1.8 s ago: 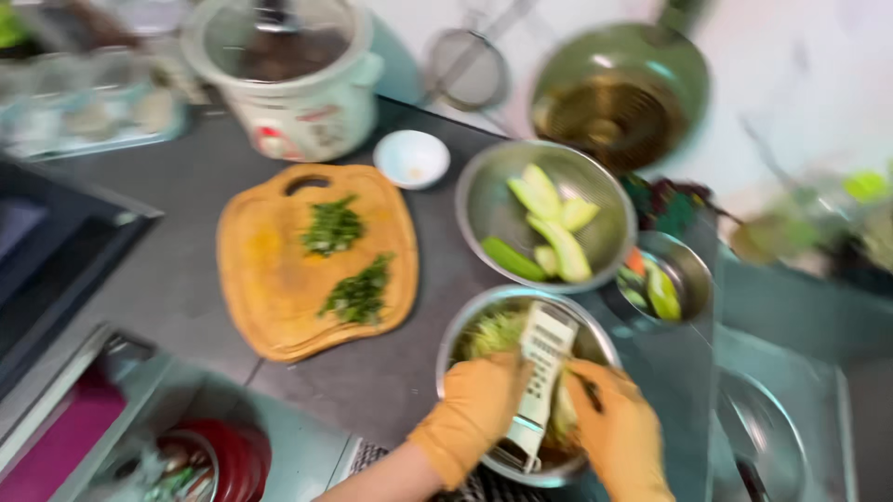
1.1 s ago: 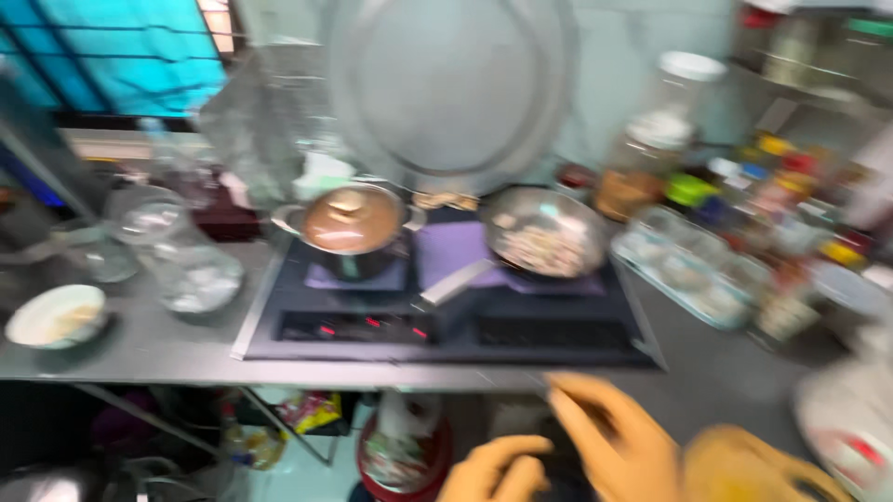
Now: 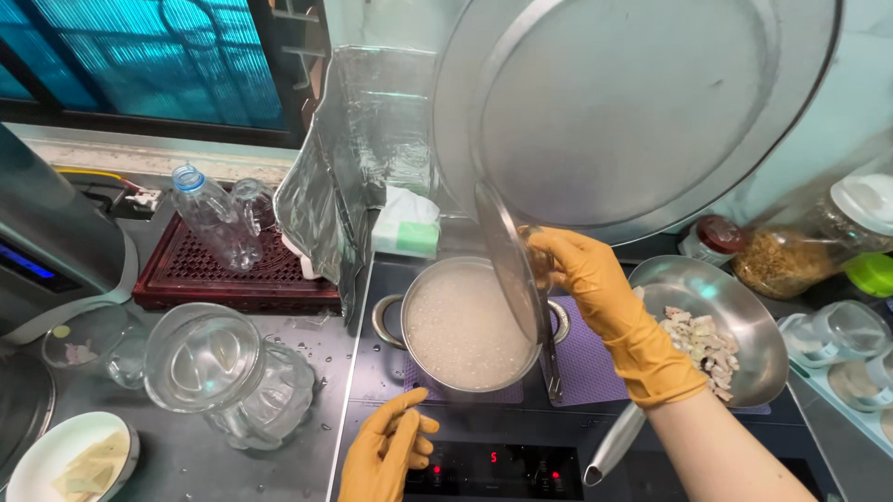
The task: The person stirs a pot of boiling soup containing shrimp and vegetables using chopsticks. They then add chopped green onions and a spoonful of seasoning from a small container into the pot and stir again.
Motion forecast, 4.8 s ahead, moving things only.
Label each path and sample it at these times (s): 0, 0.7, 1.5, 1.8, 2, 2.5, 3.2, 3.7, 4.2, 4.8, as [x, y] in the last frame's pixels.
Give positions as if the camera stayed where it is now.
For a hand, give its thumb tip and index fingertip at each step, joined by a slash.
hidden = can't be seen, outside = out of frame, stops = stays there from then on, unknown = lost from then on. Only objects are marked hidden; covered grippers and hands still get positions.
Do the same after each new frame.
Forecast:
glass pot lid with metal knob: [508, 262] [526, 261] [531, 268] [527, 268] [522, 269] [480, 307] [449, 335] [457, 330] [433, 264] [390, 318]
pair of black chopsticks: [551, 363] [551, 363] [551, 363] [551, 363] [551, 363] [551, 363] [551, 363] [554, 314] [563, 339] [485, 303]
left hand: [413, 422]/[426, 400] [408, 413]/[420, 392] [403, 402]/[415, 385] [401, 399]/[412, 382] [399, 397]/[411, 381] [398, 365]/[398, 334] [467, 347]/[443, 309] [478, 337]/[444, 319] [388, 268]/[406, 269] [366, 326]/[381, 315]
right hand: [537, 255]/[526, 256] [556, 253]/[551, 267] [563, 302]/[540, 263] [558, 274]/[552, 286] [552, 262]/[552, 280] [481, 307]/[494, 269] [550, 349]/[523, 315] [560, 389]/[545, 371] [557, 343]/[563, 331] [471, 303]/[471, 312]

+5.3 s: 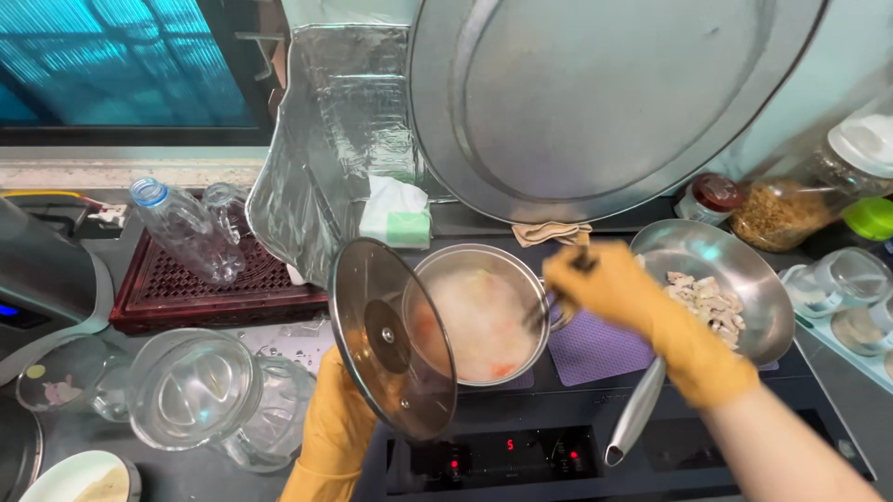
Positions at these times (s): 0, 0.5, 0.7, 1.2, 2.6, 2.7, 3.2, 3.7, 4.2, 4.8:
glass pot lid with metal knob: [392, 339] [371, 338] [364, 337] [358, 343] [340, 361] [346, 357] [344, 356] [349, 354] [352, 360] [352, 363]
pair of black chopsticks: [555, 290] [543, 323] [537, 351] [487, 342] [443, 289] [466, 331] [549, 325] [498, 352] [554, 325] [491, 276]
left hand: [362, 343]/[384, 347] [352, 343]/[356, 347] [345, 342]/[356, 354] [337, 347]/[344, 369] [326, 361]/[335, 396] [325, 361]/[338, 392] [331, 367]/[336, 382] [331, 362]/[340, 395] stops
right hand: [558, 277]/[558, 301] [554, 322]/[538, 329] [527, 347]/[526, 350] [477, 354]/[472, 351] [418, 296]/[427, 315] [443, 330]/[449, 354] [545, 339]/[553, 335] [472, 343]/[466, 374] [545, 331]/[542, 329] [496, 261]/[488, 281]

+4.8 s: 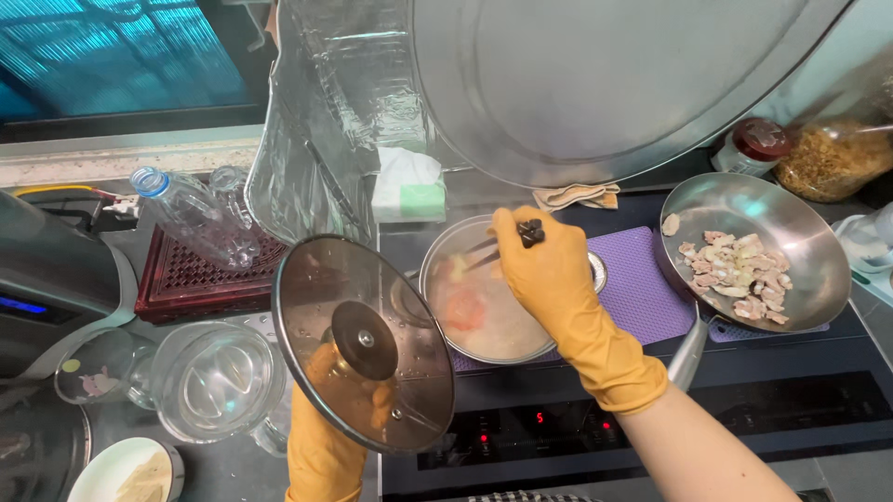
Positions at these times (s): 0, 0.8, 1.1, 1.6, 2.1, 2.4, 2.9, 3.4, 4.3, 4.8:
glass pot lid with metal knob: [363, 343] [356, 349] [371, 351] [350, 356] [352, 355] [364, 357] [353, 360] [357, 355] [357, 360] [357, 351]
pair of black chopsticks: [502, 245] [508, 321] [559, 324] [568, 323] [568, 328] [624, 318] [601, 322] [569, 352] [552, 358] [594, 295]
left hand: [346, 346]/[356, 379] [338, 353]/[361, 389] [365, 351]/[375, 381] [336, 360]/[351, 385] [338, 360]/[354, 376] [345, 360]/[364, 382] [343, 369]/[352, 400] [334, 357]/[359, 380] [332, 362]/[352, 386] [336, 355]/[347, 373]
right hand: [507, 228]/[499, 251] [478, 316]/[489, 354] [564, 310]/[550, 322] [583, 307]/[566, 313] [566, 331]/[562, 325] [626, 311]/[606, 313] [613, 319]/[588, 321] [588, 354]/[562, 356] [572, 349]/[548, 351] [664, 292]/[634, 298]

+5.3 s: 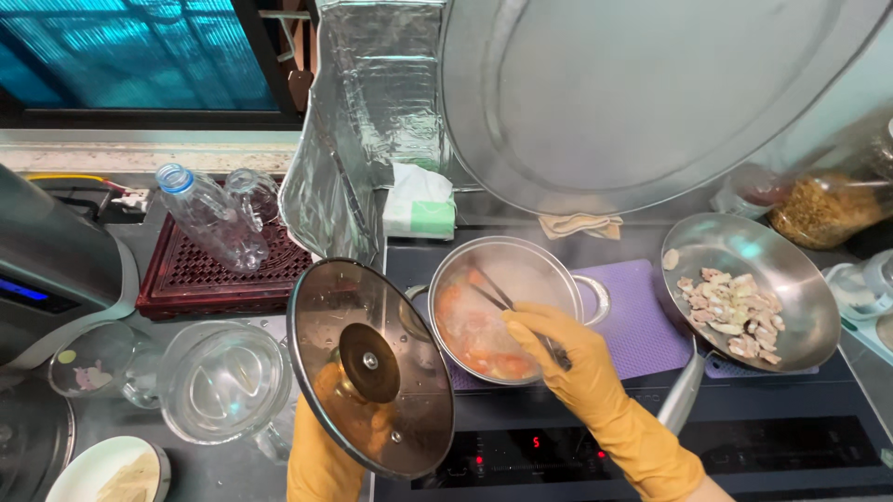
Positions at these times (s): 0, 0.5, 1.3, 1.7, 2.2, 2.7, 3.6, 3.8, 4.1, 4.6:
glass pot lid with metal knob: [371, 367] [383, 367] [388, 370] [384, 371] [387, 368] [386, 374] [394, 368] [392, 370] [386, 384] [386, 389]
pair of black chopsticks: [519, 317] [529, 303] [574, 332] [575, 332] [576, 307] [540, 310] [630, 355] [610, 379] [572, 353] [589, 360]
thin strip of tomato skin: hidden hidden hidden hidden hidden hidden [459, 297] [407, 378] [398, 393] [398, 398]
left hand: [358, 370]/[357, 395] [356, 373]/[374, 385] [354, 385]/[373, 376] [354, 380]/[371, 382] [362, 373]/[377, 395] [368, 373]/[371, 394] [419, 416]/[410, 391] [377, 377]/[411, 383] [369, 386]/[401, 390] [369, 391]/[410, 386]
right hand: [522, 342]/[512, 330] [546, 310]/[527, 311] [597, 341]/[574, 333] [617, 334]/[586, 334] [613, 313]/[589, 309] [556, 307]/[540, 305] [690, 346]/[623, 348] [658, 359]/[595, 376] [592, 357]/[568, 354] [594, 360]/[580, 365]

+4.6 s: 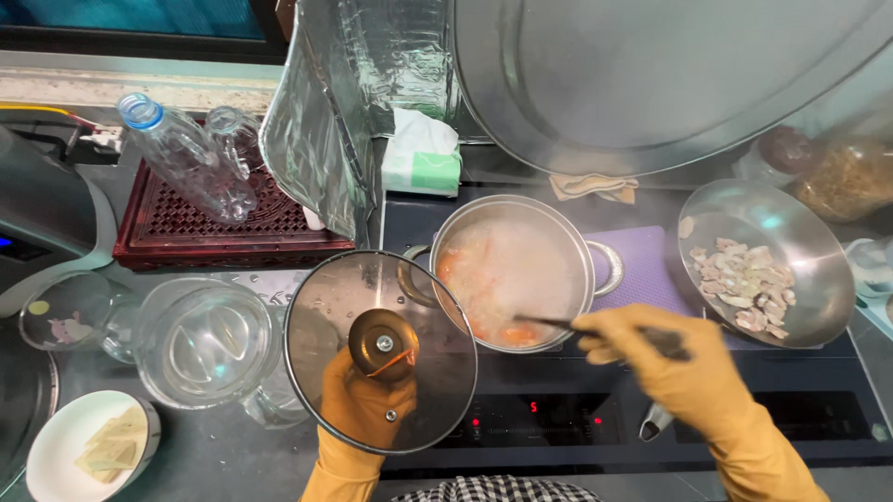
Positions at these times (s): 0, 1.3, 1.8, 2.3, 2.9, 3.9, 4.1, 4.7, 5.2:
pair of black chopsticks: [597, 332] [553, 276] [591, 314] [532, 302] [580, 314] [616, 305] [587, 345] [547, 284] [597, 297]
wide piece of tomato skin: hidden hidden hidden hidden hidden [464, 259] [429, 329] [437, 327] [439, 326]
right hand: [603, 332]/[587, 336] [593, 285]/[575, 286] [612, 315]/[581, 318] [541, 318]/[527, 309] [601, 324]/[582, 312] [720, 313]/[665, 311] [652, 350]/[601, 342] [576, 280]/[550, 275] [671, 298]/[625, 304]

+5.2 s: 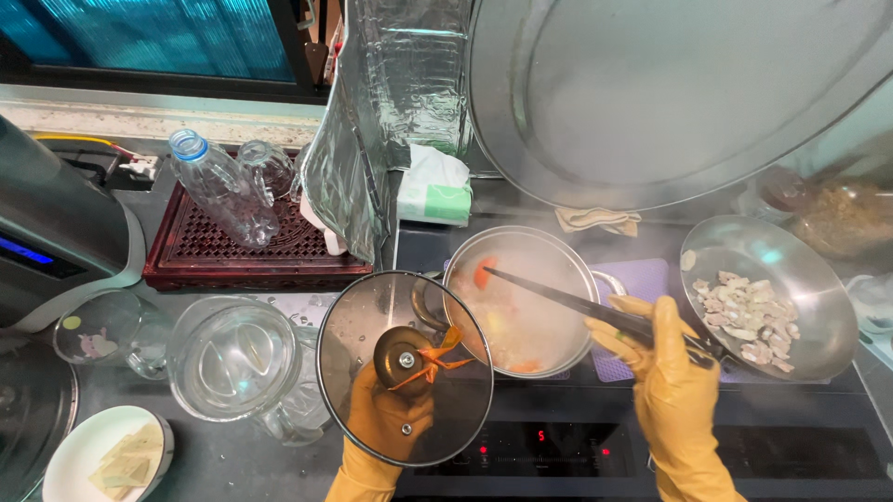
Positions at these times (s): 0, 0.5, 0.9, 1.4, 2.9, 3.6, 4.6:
glass pot lid with metal knob: [405, 368] [409, 370] [410, 371] [406, 371] [408, 365] [412, 362] [401, 408]
pair of black chopsticks: [597, 312] [585, 330] [625, 337] [531, 320] [549, 309] [604, 361] [567, 333]
thin strip of tomato skin: [414, 376] [419, 378] [419, 379] [416, 380] [418, 374] [420, 370] [410, 420]
thin strip of tomato skin: [449, 364] [455, 365] [456, 366] [452, 365] [455, 362] [457, 359] [456, 404]
wide piece of tomato skin: [446, 342] [450, 344] [450, 345] [447, 346] [451, 341] [453, 339] [453, 379]
rolled strip of tomato skin: hidden hidden hidden hidden hidden [460, 246] [404, 361]
left hand: [386, 366]/[430, 363] [393, 369]/[433, 367] [396, 369]/[432, 365] [390, 365]/[433, 366] [392, 362]/[431, 363] [396, 361]/[435, 359] [381, 402]/[415, 390]
right hand: [666, 313]/[624, 320] [606, 343]/[585, 335] [667, 341]/[636, 347] [546, 332]/[527, 325] [574, 327]/[551, 313] [654, 390]/[607, 369] [568, 334]/[556, 330]

